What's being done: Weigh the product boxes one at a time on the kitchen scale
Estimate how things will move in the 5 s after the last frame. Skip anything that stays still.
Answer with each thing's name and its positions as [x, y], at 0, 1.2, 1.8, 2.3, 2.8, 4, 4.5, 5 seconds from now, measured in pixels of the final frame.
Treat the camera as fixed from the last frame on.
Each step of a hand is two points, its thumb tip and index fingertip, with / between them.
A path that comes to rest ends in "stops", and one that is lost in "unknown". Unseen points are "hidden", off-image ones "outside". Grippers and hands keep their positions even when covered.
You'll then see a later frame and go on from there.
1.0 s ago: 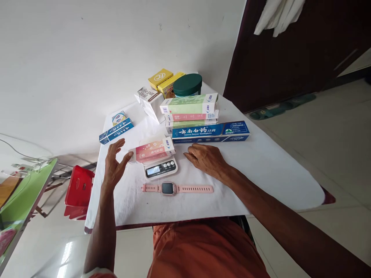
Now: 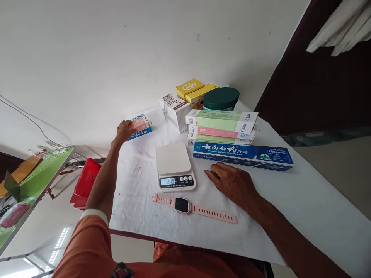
light green toothpaste box: [221, 120] [226, 118] [225, 115] [171, 154] [173, 159] [162, 151] [140, 135] [139, 137]
left hand: [136, 130]/[134, 124] [208, 127]/[212, 111] [209, 127]/[204, 111] [161, 164]/[158, 150] [160, 167]/[161, 153] [155, 161]/[154, 147] [140, 140]/[133, 132] [183, 140]/[183, 130]

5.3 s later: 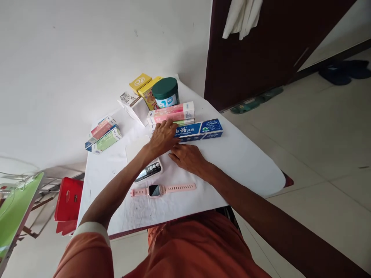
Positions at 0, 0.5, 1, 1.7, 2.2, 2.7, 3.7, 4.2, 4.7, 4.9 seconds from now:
blue toothpaste box: [194, 131] [193, 131] [160, 121] [136, 153] [136, 153] [100, 138] [95, 141] stops
pink toothpaste box: [171, 114] [171, 114] [171, 114] [171, 114] [171, 114] [171, 114] [172, 113] [161, 120] [140, 154] [138, 154]
left hand: [177, 139]/[178, 131] [176, 141]/[179, 131] [149, 139]/[145, 125] [129, 162]/[125, 145] [135, 163]/[132, 149] [103, 144]/[98, 137] [166, 124]/[163, 109] [152, 130]/[147, 119] [131, 163]/[128, 152] [132, 166]/[125, 150]
right hand: [171, 153]/[173, 154] [170, 154]/[173, 156] [170, 153]/[177, 159] [170, 154]/[178, 160] [168, 155]/[178, 161] [169, 154]/[179, 160] [170, 154]/[176, 158] [170, 153]/[176, 159] stops

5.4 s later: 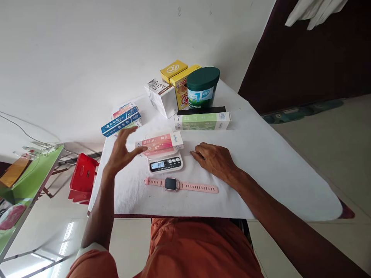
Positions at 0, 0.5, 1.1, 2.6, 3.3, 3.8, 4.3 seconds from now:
pink toothpaste box: [159, 144] [158, 142] [122, 111] stops
light green toothpaste box: [202, 121] [202, 121] [202, 121] [167, 120] [157, 143] [157, 145] [140, 134]
left hand: [147, 148]/[140, 129] [150, 150]/[148, 139] [119, 117]/[117, 112] [156, 130]/[154, 122] [148, 152]/[145, 139] [148, 153]/[145, 139] [134, 140]/[132, 133]
right hand: [193, 151]/[201, 159] [192, 150]/[202, 159] [193, 150]/[201, 158] [191, 150]/[203, 154] [191, 150]/[198, 156] [202, 163]/[208, 161] [187, 145]/[197, 153]

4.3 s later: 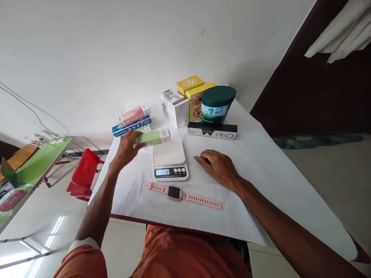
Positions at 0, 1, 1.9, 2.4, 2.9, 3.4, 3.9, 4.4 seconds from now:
light green toothpaste box: [151, 138] [142, 133] [139, 134] stops
black and white toothpaste box: [212, 130] [212, 130] [220, 129] [172, 148] [169, 150] [171, 150] [135, 118] [137, 117]
left hand: [144, 143]/[143, 136] [140, 132]/[136, 125] [202, 132]/[202, 126] [161, 153]/[158, 149] [157, 152]/[154, 134] [164, 156]/[165, 147] [129, 125]/[128, 119] [137, 124]/[132, 112]

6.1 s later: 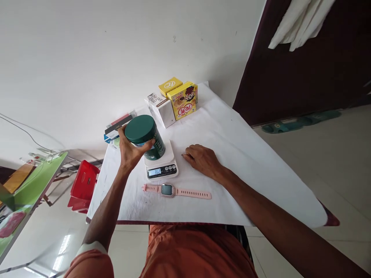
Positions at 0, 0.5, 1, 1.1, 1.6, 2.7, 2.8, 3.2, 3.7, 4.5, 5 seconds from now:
dark green lidded tub: [146, 137] [148, 139] [147, 140] [148, 140] [109, 147] [111, 142] stops
yellow cartoon snack box: [183, 101] [183, 101] [183, 101] [183, 101] [183, 101] [183, 101] [183, 101] [183, 101] [184, 99] [175, 103] [153, 137]
left hand: [153, 140]/[131, 125] [152, 144]/[130, 127] [156, 147]/[132, 128] [161, 148]/[139, 132] [120, 148]/[101, 147] [173, 98]/[153, 90] [176, 97]/[159, 90] [179, 101]/[169, 92] [184, 101]/[177, 91] [174, 106]/[160, 103] [151, 140]/[141, 133]

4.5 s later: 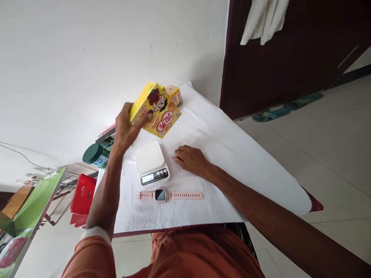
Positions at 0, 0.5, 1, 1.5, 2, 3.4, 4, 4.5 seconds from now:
yellow cartoon snack box: [155, 110] [140, 145] [141, 145] [129, 139] [114, 141] [110, 142] stops
yellow COME ON box: [151, 96] [151, 96] [151, 96] [151, 96] [151, 96] [160, 99] [163, 99] [162, 104]
left hand: [152, 114]/[140, 113] [137, 148]/[128, 143] [133, 145]/[120, 128] [125, 140]/[120, 131] [109, 142]/[105, 136] [164, 101]/[152, 87] [164, 102]/[154, 91] [159, 113]/[149, 92]

